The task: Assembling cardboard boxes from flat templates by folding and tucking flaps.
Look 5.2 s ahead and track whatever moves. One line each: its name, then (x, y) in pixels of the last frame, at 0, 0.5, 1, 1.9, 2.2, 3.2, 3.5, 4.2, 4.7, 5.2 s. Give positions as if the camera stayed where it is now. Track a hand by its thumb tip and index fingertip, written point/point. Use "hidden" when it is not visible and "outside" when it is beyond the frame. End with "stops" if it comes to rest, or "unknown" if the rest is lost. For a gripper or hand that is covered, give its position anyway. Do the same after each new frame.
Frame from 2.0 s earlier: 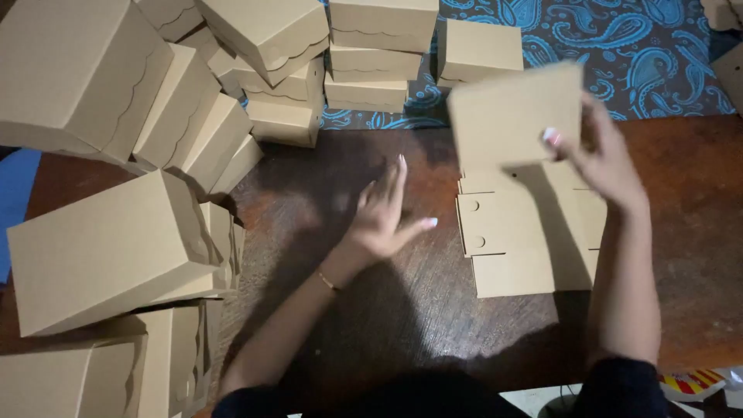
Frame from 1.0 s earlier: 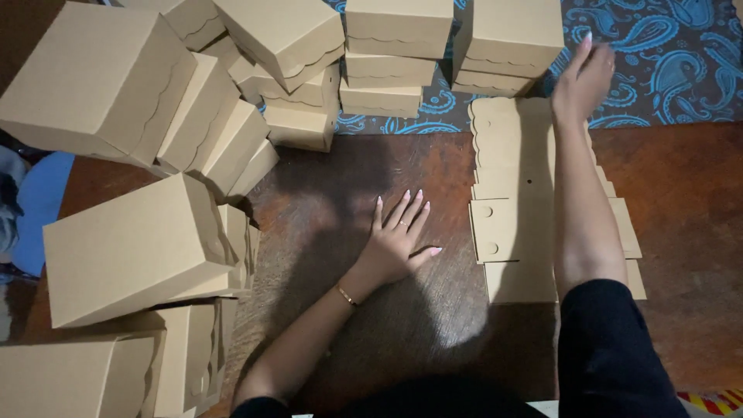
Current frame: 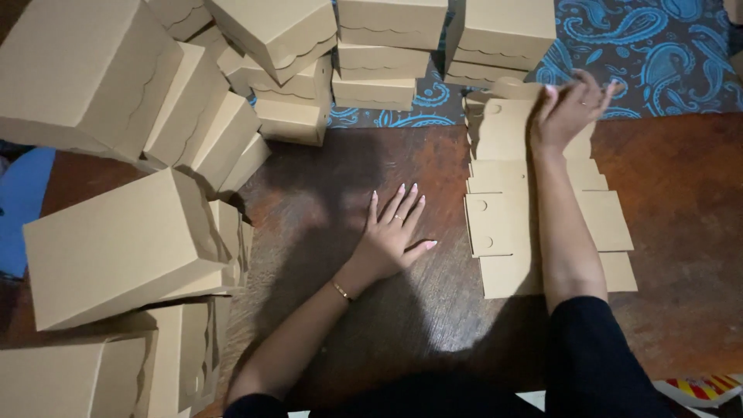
flat cardboard box template: (529, 197) (553, 197) (571, 199) (622, 213) (595, 219) (494, 240) (428, 260) (424, 256) (407, 228) (410, 233)
left hand: (433, 244)/(422, 199) (440, 254)/(441, 206) (486, 264)/(474, 175) (487, 263)/(486, 212) (485, 258)/(490, 208) (404, 219)/(403, 169) (363, 240)/(352, 208) (375, 306)/(336, 271) (393, 271)/(348, 230) (370, 296)/(325, 257)
right hand: (554, 87)/(557, 90) (718, 128)/outside (719, 158)/(708, 146) outside unknown

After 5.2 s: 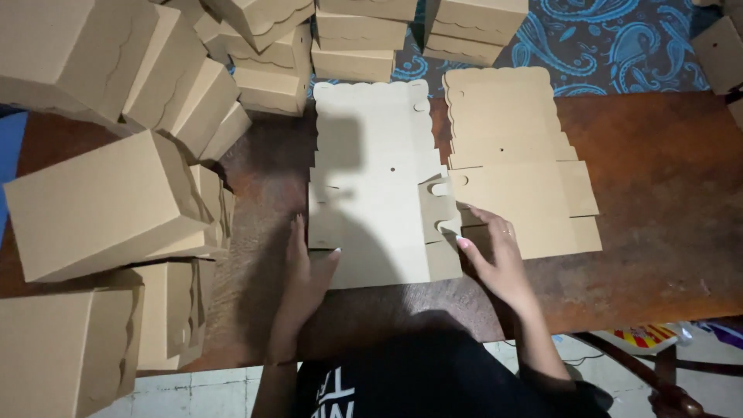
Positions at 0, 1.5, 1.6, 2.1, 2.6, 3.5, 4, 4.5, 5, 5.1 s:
flat cardboard box template: (374, 188) (382, 191) (380, 192) (381, 196) (381, 195) (376, 186) (377, 208) (375, 206) (376, 198) (377, 192)
left hand: (340, 251)/(300, 218) (408, 286)/(410, 229) (408, 287)/(409, 229) (412, 291)/(411, 233) (411, 290)/(410, 231) (405, 276)/(405, 224) (405, 274)/(420, 252) (405, 269)/(421, 250) (408, 293)/(419, 248) (409, 295)/(419, 248)
right hand: (459, 240)/(472, 211) (351, 98)/(360, 82) (349, 95)/(360, 81) (349, 113)/(357, 98) (351, 157)/(350, 118) (393, 98)/(394, 101) (397, 214)/(385, 165) (375, 225)/(364, 171) (378, 190)/(364, 153) (394, 148)/(377, 112)

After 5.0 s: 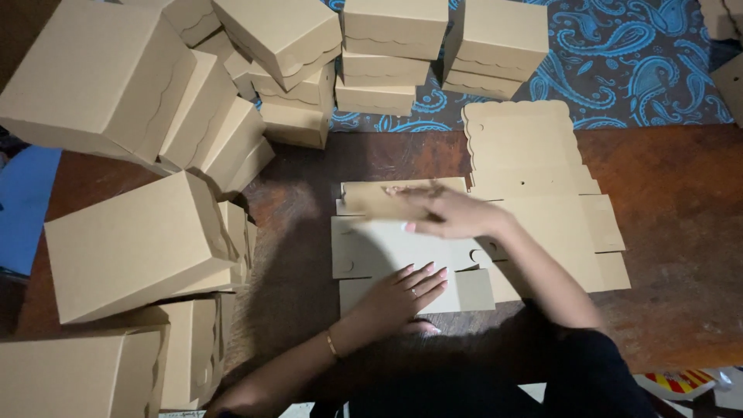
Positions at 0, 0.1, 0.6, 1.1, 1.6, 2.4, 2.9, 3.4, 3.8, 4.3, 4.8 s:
flat cardboard box template: (402, 235) (401, 226) (403, 221) (406, 229) (403, 225) (414, 230) (404, 224) (405, 219) (405, 218) (414, 220) (420, 254)
left hand: (433, 333)/(444, 284) (435, 335)/(444, 285) (427, 321)/(445, 295) (392, 291)/(381, 281) (376, 291)/(373, 252) (369, 298)/(358, 264) (353, 266)/(331, 235) (355, 267)/(332, 230) (358, 274)/(334, 232) (350, 272)/(321, 227) (331, 276)/(340, 280)
right hand: (406, 228)/(390, 190) (422, 186)/(406, 152) (446, 301)/(420, 248) (470, 283)/(472, 278) (437, 292)/(439, 244) (488, 251)/(501, 253) (402, 263)/(400, 215) (398, 262)/(392, 221) (404, 252)/(401, 207) (558, 164)/(559, 126) (503, 165)/(500, 158)

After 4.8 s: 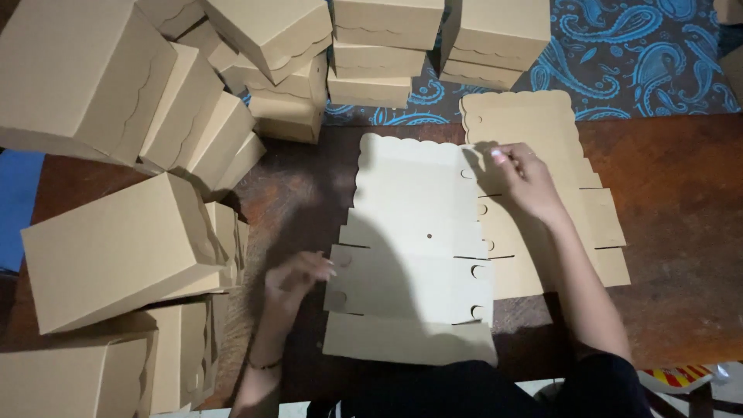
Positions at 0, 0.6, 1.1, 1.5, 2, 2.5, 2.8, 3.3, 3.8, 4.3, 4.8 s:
flat cardboard box template: (411, 251) (400, 251) (388, 257) stops
left hand: (319, 274)/(329, 278) (347, 181)/(331, 149) (350, 186)/(339, 141) (347, 167)/(348, 148) (350, 169)/(348, 159) (353, 172)/(346, 156) (345, 171)/(345, 149) (336, 174)/(350, 169) (349, 179)/(354, 160) (354, 176)/(345, 156) (328, 165)/(317, 143)
right hand: (497, 156)/(494, 149) (442, 168)/(442, 142) (431, 160)/(428, 143) (426, 166)/(423, 156) (423, 178)/(426, 171) (422, 181)/(426, 162) (433, 165)/(431, 138) (435, 167)/(422, 164) (424, 174)/(423, 147) (421, 175)/(427, 147) (434, 161)/(442, 160)

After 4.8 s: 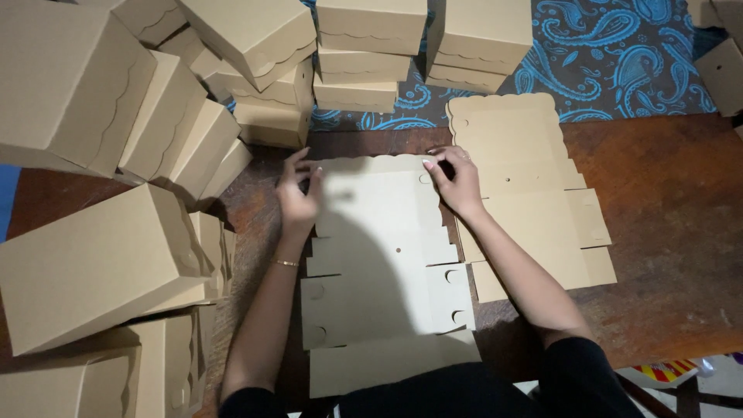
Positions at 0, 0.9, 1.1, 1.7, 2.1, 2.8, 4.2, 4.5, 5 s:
flat cardboard box template: (382, 267) (387, 249) (389, 248) (386, 254) (386, 258) (390, 258) (388, 250) (360, 239) (349, 224)
left hand: (317, 170)/(306, 149) (325, 169)/(316, 156) (326, 170)/(318, 154) (324, 176)/(331, 145) (334, 180)/(323, 148) (340, 187)/(337, 159) (414, 172)/(414, 147) (406, 171)/(413, 149) (410, 173)/(408, 128)
right hand: (423, 164)/(432, 163) (436, 162)/(440, 147) (437, 160)/(438, 146) (431, 170)/(412, 148) (428, 172)/(425, 135) (427, 168)/(419, 153) (429, 160)/(466, 147) (442, 159)/(460, 143) (422, 138)/(437, 111)

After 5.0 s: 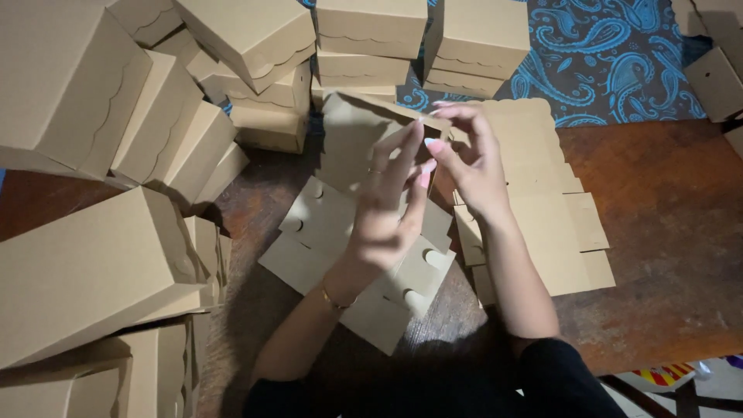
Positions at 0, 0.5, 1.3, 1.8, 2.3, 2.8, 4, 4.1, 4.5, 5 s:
flat cardboard box template: (354, 226) (393, 204) (424, 235) (434, 245) (436, 247) (433, 252) (432, 240) stops
left hand: (416, 174)/(416, 127) (339, 137)/(345, 102) (393, 153)/(385, 162) (417, 173)/(401, 173) (423, 183)/(412, 188) (441, 195)/(409, 179) (424, 177)/(397, 120) (425, 179)/(405, 123) (425, 175)/(412, 134) (422, 181)/(416, 141)
right hand: (428, 139)/(442, 112) (468, 117)/(480, 97) (422, 164)/(430, 167) (450, 170)/(431, 175) (444, 177)/(428, 194) (458, 174)/(439, 185) (415, 173)/(418, 163) (418, 171)/(426, 169) (428, 165)/(433, 171) (429, 166)/(425, 182)

